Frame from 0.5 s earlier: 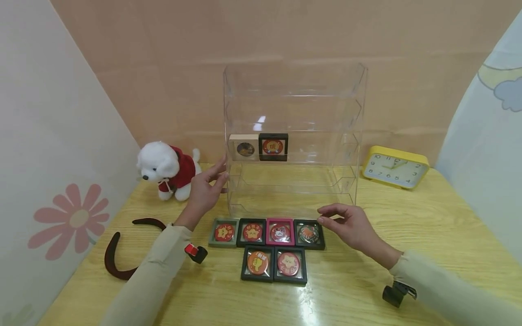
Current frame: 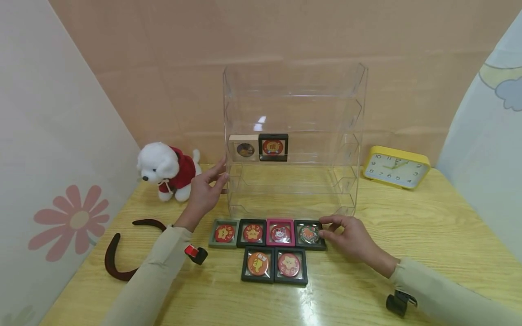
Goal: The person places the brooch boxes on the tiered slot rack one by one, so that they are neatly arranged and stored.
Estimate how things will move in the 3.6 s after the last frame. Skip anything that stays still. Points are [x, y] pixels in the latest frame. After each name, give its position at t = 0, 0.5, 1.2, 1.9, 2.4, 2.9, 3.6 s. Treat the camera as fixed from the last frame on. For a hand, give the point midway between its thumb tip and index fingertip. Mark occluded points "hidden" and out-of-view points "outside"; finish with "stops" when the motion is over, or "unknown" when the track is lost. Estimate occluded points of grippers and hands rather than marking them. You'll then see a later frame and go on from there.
black brooch box with green and orange badge: [310, 235] [310, 235] [312, 237] [312, 237] [312, 235] [315, 212] [321, 166]
right hand: [324, 231] [325, 235] [327, 238] [328, 239] [328, 232] [334, 207] [344, 160]

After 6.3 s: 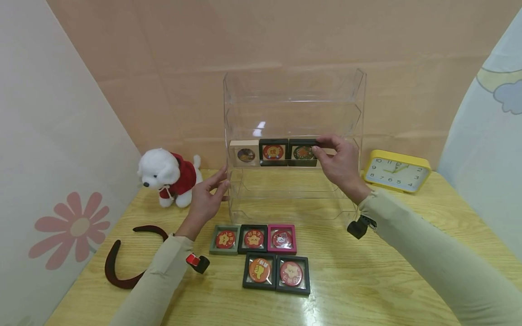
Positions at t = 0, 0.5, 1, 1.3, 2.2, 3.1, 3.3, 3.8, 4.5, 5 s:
black brooch box with red star badge: [292, 274] [292, 274] [292, 274] [292, 274] [292, 274] [292, 275] [293, 275] [294, 274] [298, 268] [316, 228]
right hand: [319, 144] [319, 144] [324, 148] [317, 173] [306, 254] [308, 271] [308, 272] [309, 272] [313, 260] [334, 219]

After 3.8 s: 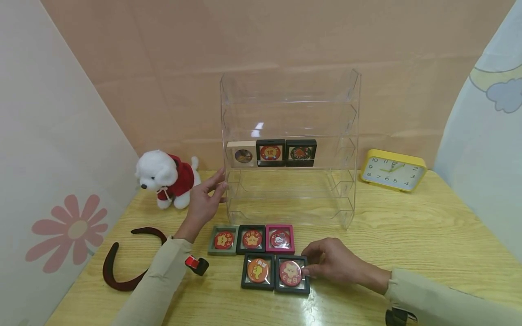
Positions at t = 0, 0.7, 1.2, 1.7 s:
black brooch box with red star badge: [292, 273] [296, 267] [314, 227] [334, 174]
right hand: [307, 271] [310, 259] [331, 218] [357, 167]

